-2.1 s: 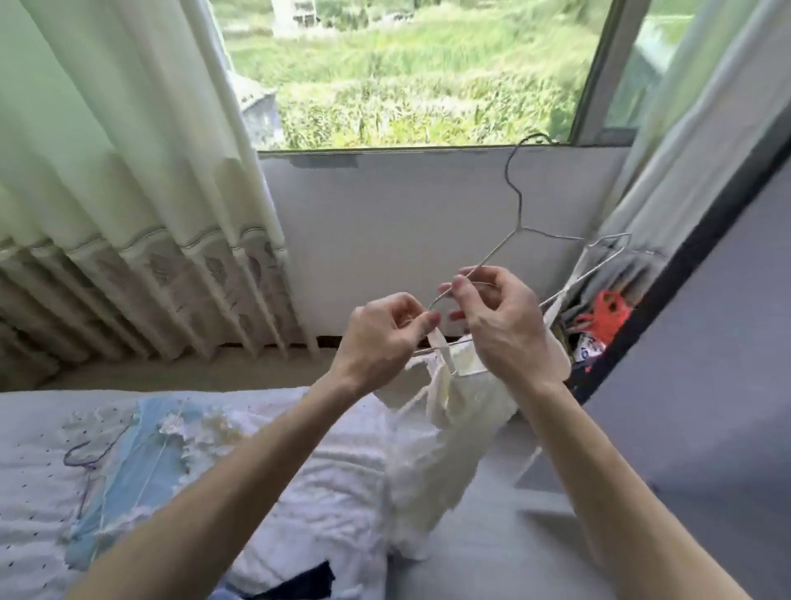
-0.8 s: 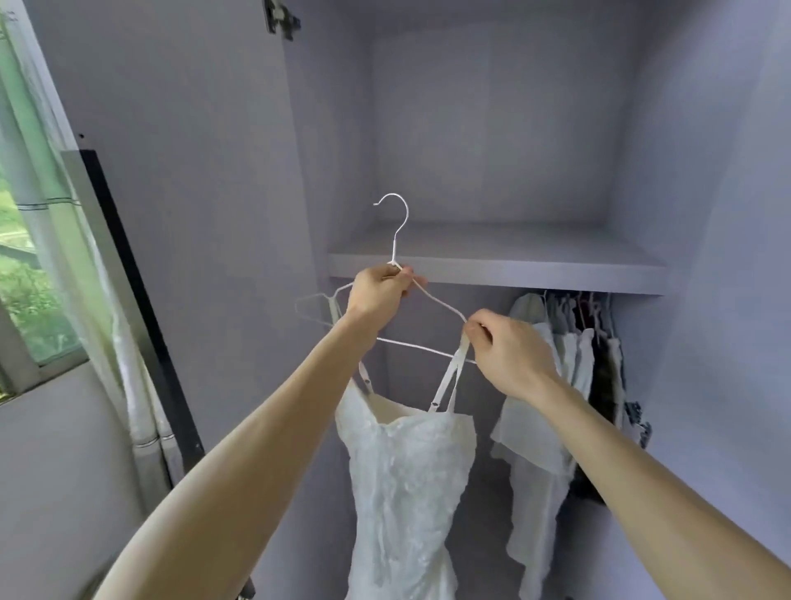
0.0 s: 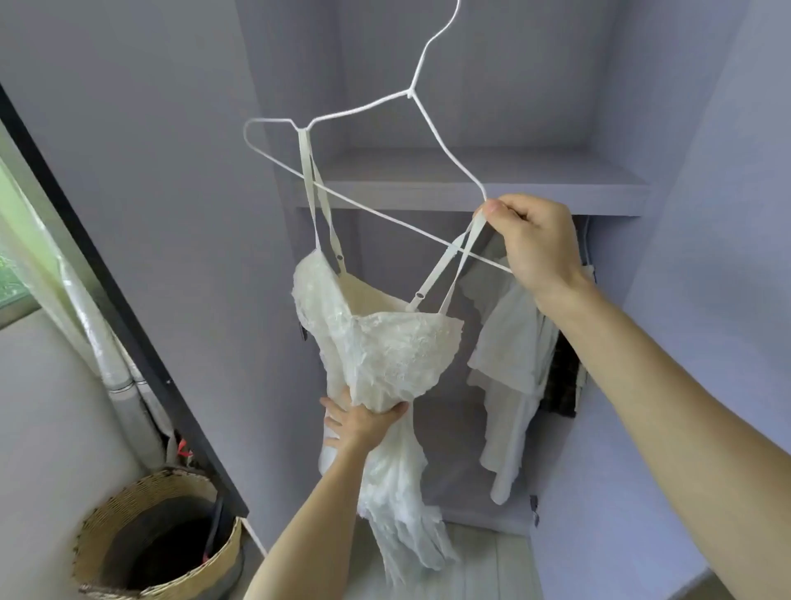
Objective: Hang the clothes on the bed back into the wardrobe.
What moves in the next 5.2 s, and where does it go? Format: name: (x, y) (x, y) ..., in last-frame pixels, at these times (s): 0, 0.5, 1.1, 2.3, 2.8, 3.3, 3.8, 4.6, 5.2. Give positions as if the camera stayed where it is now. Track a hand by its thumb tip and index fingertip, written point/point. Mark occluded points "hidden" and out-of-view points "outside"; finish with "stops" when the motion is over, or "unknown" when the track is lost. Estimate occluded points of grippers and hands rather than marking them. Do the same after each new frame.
white lace camisole dress on hanger: (377, 390) (345, 417) (327, 460) (435, 293) (433, 296) (445, 303) (462, 303) (470, 332) (472, 332)
left hand: (408, 400)/(345, 395) (320, 416)/(315, 425) (343, 358)/(334, 334) (429, 239)/(437, 186) (430, 240)/(438, 188) (431, 273)/(435, 261) (455, 262)/(459, 253) (439, 225)/(445, 189) (440, 235)/(442, 199)
right hand: (489, 201)/(471, 224) (522, 310)/(514, 326) (452, 421)/(440, 423) (500, 254)/(497, 247) (493, 256)/(498, 247) (522, 267)/(527, 253) (513, 272)/(517, 257) (508, 262)/(501, 261) (507, 274)/(514, 266)

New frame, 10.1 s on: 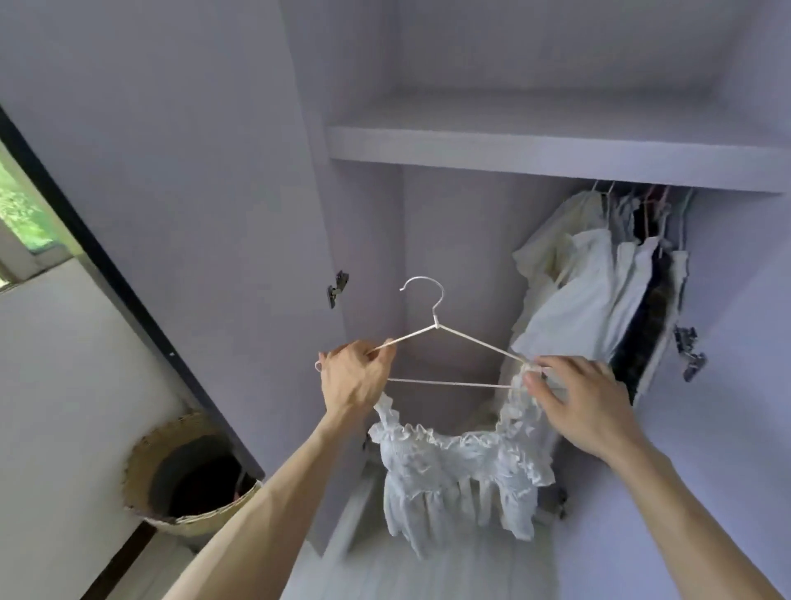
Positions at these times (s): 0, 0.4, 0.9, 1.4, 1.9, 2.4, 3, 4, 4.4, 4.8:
white ruffled floral dress on hanger: (460, 476) (469, 457) (429, 423) (462, 346) (504, 311) (508, 333) (516, 328) (508, 390) stops
left hand: (384, 339)/(374, 369) (423, 299)/(406, 321) (444, 247)/(449, 230) (476, 145)/(474, 118) (473, 151)/(465, 117) (472, 151)/(465, 117) (469, 152)/(462, 120) (249, 567)/(239, 538) outside outside
right hand: (529, 378)/(532, 370) (547, 360)/(534, 357) (527, 331)/(515, 334) (518, 280)/(506, 273) (541, 237)/(541, 227) (554, 240)/(552, 237) (558, 265)/(571, 253) (350, 455)/(345, 440) outside outside

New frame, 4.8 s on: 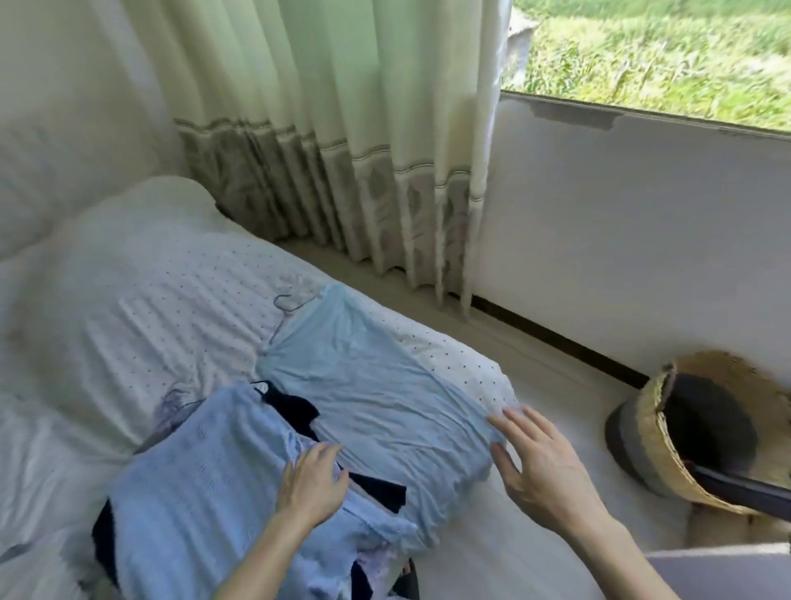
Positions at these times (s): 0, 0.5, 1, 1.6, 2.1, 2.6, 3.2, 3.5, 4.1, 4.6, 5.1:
light blue lace-trimmed dress on hanger: (377, 402) (377, 402) (377, 402) (366, 401) (363, 382) (414, 400) outside outside outside hidden hidden
left hand: (345, 466)/(339, 442) (303, 452)/(298, 434) (280, 381)/(276, 374) (280, 348)/(263, 349) (292, 317)/(287, 328) (391, 300)/(391, 323) outside unknown
right hand: (490, 439)/(486, 407) (389, 401)/(386, 381) (369, 373)/(373, 362) (375, 396)/(373, 374) (369, 362)/(382, 356) (405, 310)/(398, 318) outside unknown

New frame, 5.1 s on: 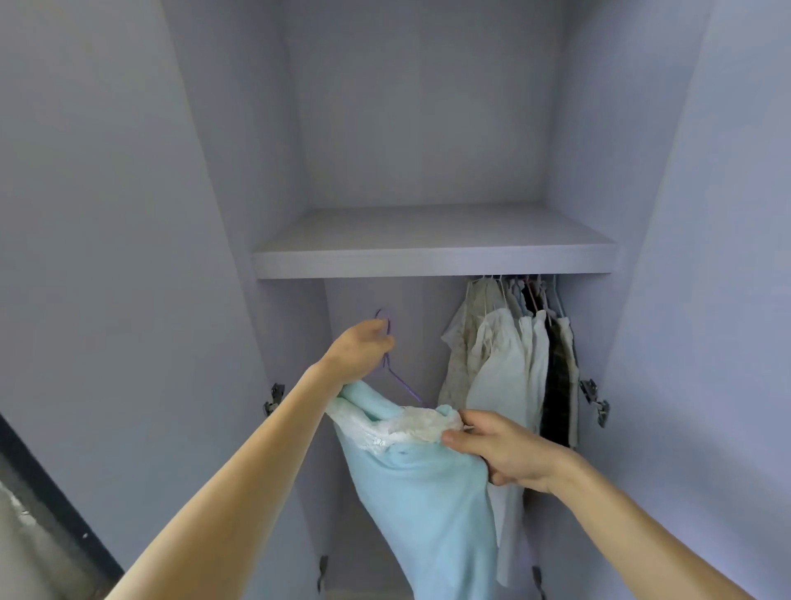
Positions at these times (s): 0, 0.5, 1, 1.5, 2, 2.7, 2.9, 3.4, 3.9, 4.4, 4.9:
light blue lace-trimmed dress on hanger: (426, 495) (439, 413) (449, 375) (453, 374) (457, 381) (461, 399) (465, 401) (466, 393) stops
left hand: (390, 338)/(390, 330) (390, 276)/(379, 242) (418, 255)/(400, 237) (413, 255)/(399, 236) (412, 257)/(397, 239) (414, 259)/(398, 239) (417, 258)/(399, 237) (356, 490)/(334, 473) unknown
right hand: (441, 435)/(436, 438) (443, 340)/(441, 342) (454, 300)/(451, 299) (457, 320)/(460, 320) (463, 305)/(463, 306) (475, 324)/(477, 321) (479, 337)/(484, 335) (411, 419)/(403, 419) outside unknown

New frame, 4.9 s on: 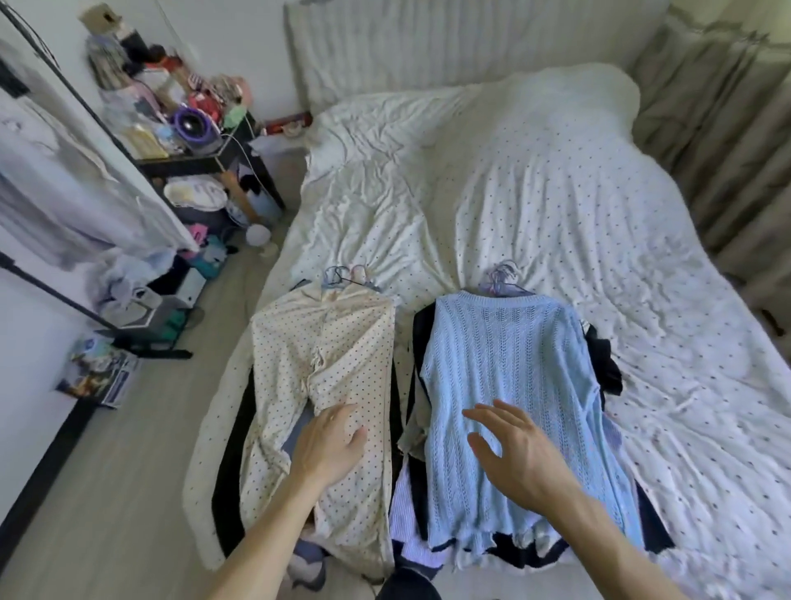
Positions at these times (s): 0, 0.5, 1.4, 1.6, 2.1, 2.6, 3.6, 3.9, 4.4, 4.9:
blue knit sweater on hanger: (513, 414) (513, 414) (515, 402) (510, 398) (524, 446) outside outside outside hidden hidden
left hand: (363, 425)/(355, 398) (388, 333)/(386, 322) (447, 311)/(445, 304) (463, 303)/(449, 314) (563, 360)/(561, 358) outside unknown
right hand: (471, 432)/(463, 405) (443, 353)/(445, 341) (442, 384)/(450, 369) (451, 383)/(459, 378) (610, 336)/(603, 347) outside unknown

